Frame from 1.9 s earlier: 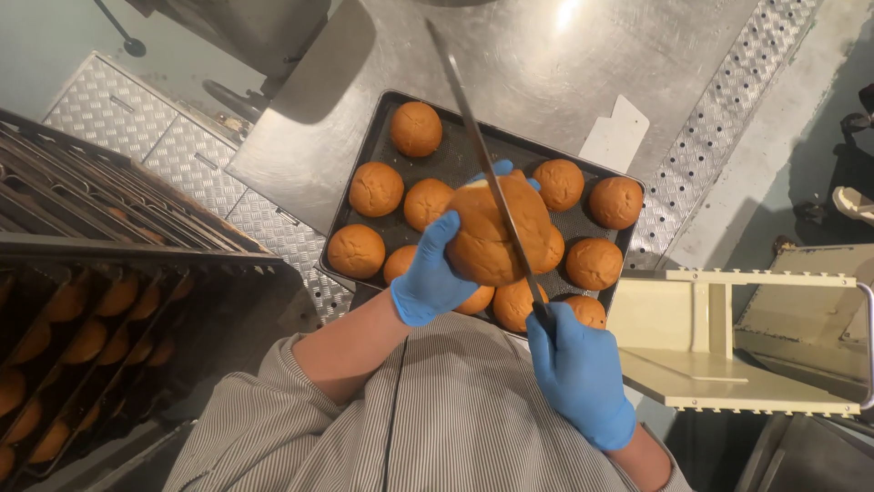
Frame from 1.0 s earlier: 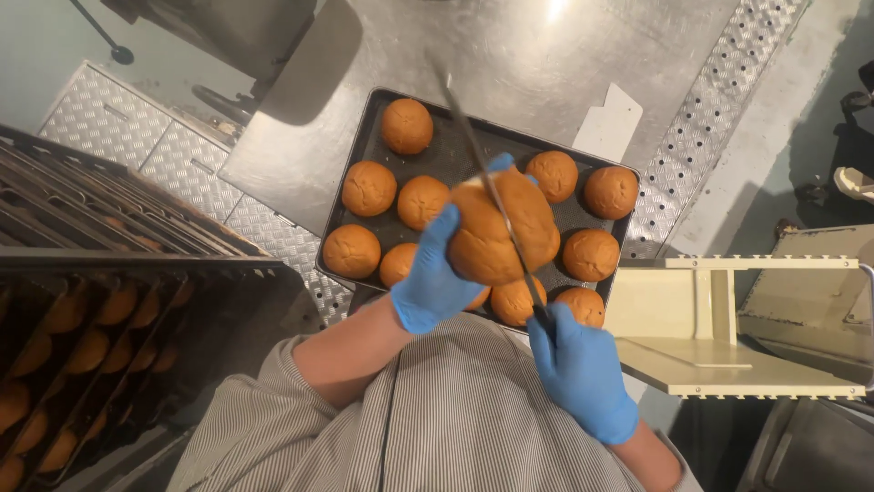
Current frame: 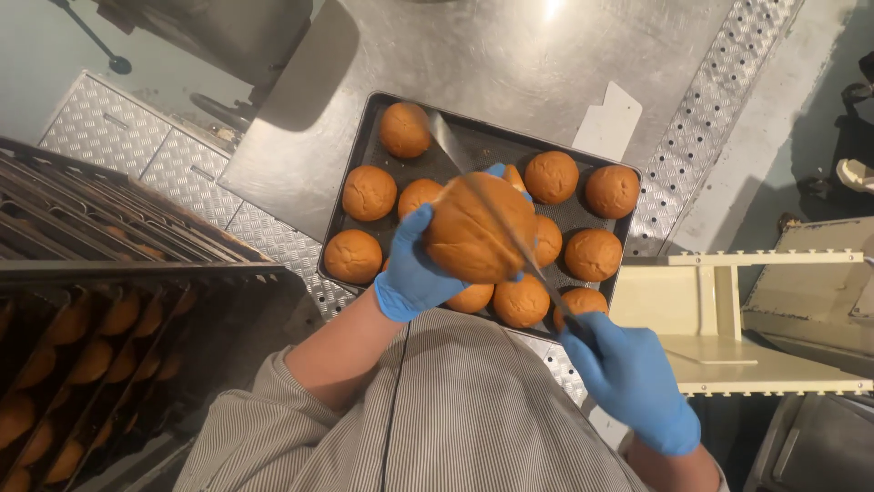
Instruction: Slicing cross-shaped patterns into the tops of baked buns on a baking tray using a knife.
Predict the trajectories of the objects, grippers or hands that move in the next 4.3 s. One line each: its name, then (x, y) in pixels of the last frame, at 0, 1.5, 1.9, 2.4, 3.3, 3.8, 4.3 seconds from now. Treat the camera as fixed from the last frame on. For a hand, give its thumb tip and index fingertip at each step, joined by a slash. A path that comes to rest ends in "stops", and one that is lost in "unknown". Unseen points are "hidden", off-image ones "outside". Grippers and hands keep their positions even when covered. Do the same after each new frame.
long serrated bread knife: (508, 235) (505, 158) (504, 157) (494, 177) (565, 208) (622, 217) (624, 192)
round golden-brown bun: (481, 228) (506, 227) (527, 236) (519, 217) (463, 154) (445, 130) (445, 130)
round golden-brown bun: (515, 180) (515, 180) (515, 180) (515, 180) (515, 180) (515, 180) (510, 163)
left hand: (421, 207)/(486, 195) (468, 210)/(502, 172) (474, 217)/(512, 189) (460, 201)/(502, 188) (450, 155)/(438, 137) (462, 197)/(492, 158) (483, 193)/(486, 166)
right hand: (564, 341)/(572, 331) (530, 317)/(535, 308) (531, 320)/(536, 308) (529, 320)/(535, 311) (574, 305)/(566, 314) (614, 311)/(601, 315) (601, 302)/(589, 299)

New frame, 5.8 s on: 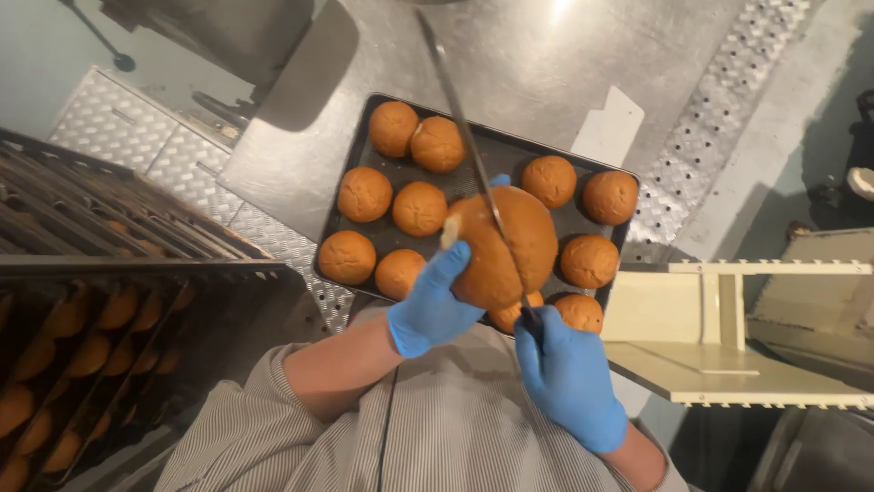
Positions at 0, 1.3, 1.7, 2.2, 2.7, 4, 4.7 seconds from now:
long serrated bread knife: (481, 178) (473, 201) (478, 192) (473, 189) (464, 205) (512, 154) (488, 194)
round golden-brown bun: (500, 246) (468, 228) (478, 241) (493, 252) (470, 231) (505, 226) (489, 210)
left hand: (448, 235)/(492, 196) (415, 205)/(478, 164) (428, 221)/(487, 178) (435, 233)/(494, 195) (420, 217)/(486, 167) (461, 218)/(500, 184) (436, 198)/(490, 160)
right hand: (520, 334)/(529, 325) (523, 338)/(533, 327) (521, 330)/(532, 324) (525, 331)/(534, 324) (514, 325)/(523, 315) (530, 311)/(532, 300) (516, 326)/(523, 319)

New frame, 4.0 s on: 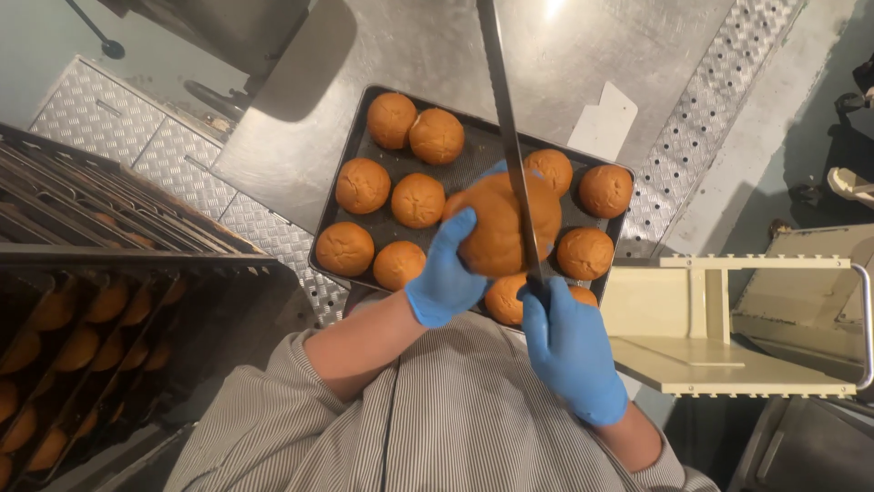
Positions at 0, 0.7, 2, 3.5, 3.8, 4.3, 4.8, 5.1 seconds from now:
long serrated bread knife: (512, 153) (486, 193) (630, 214) (700, 190) (672, 167) (489, 181) (490, 170) (488, 196)
round golden-brown bun: (507, 223) (491, 207) (488, 165) stops
round golden-brown bun: (549, 172) (549, 172) (549, 172) (578, 232) (536, 253) (468, 223) (497, 242) (488, 231)
left hand: (462, 215)/(500, 183) (439, 194)/(491, 158) (519, 207)/(552, 175) (574, 242)/(567, 207) (499, 238)/(536, 235) (409, 216)/(478, 162) (453, 227)/(501, 197) (450, 217)/(498, 190)
right hand: (529, 308)/(531, 297) (514, 323)/(521, 316) (618, 305)/(617, 302) (618, 274)/(621, 265) (585, 262)/(589, 248) (526, 334)/(532, 317) (524, 328)/(530, 316) (522, 334)/(530, 323)

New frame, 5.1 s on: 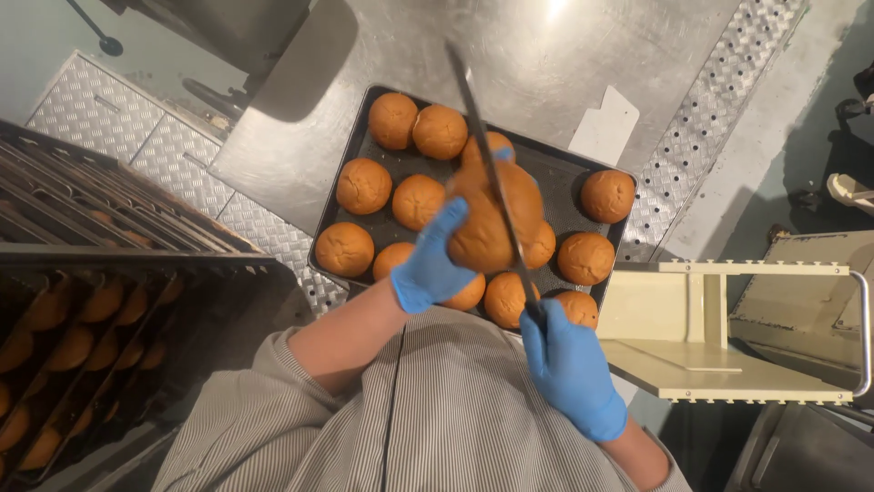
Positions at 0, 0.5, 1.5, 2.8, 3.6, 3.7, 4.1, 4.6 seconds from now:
long serrated bread knife: (494, 184) (503, 171) (502, 186) (500, 176) (488, 193) (489, 202) (536, 168) (488, 171)
round golden-brown bun: (494, 216) (519, 235) (484, 211) (514, 237) (502, 226) (499, 232) (465, 199) (488, 209)
left hand: (459, 201)/(505, 177) (484, 214)/(527, 184) (423, 183)/(497, 158) (466, 221)/(517, 188) (434, 196)/(501, 166) (441, 197)/(502, 169) (401, 179)/(470, 159) (441, 206)/(492, 186)
right hand: (524, 321)/(531, 310) (524, 313)/(533, 305) (541, 324)/(550, 317) (534, 319)/(544, 313) (534, 323)/(540, 313) (535, 328)/(537, 324) (560, 330)/(563, 314) (529, 326)/(534, 310)

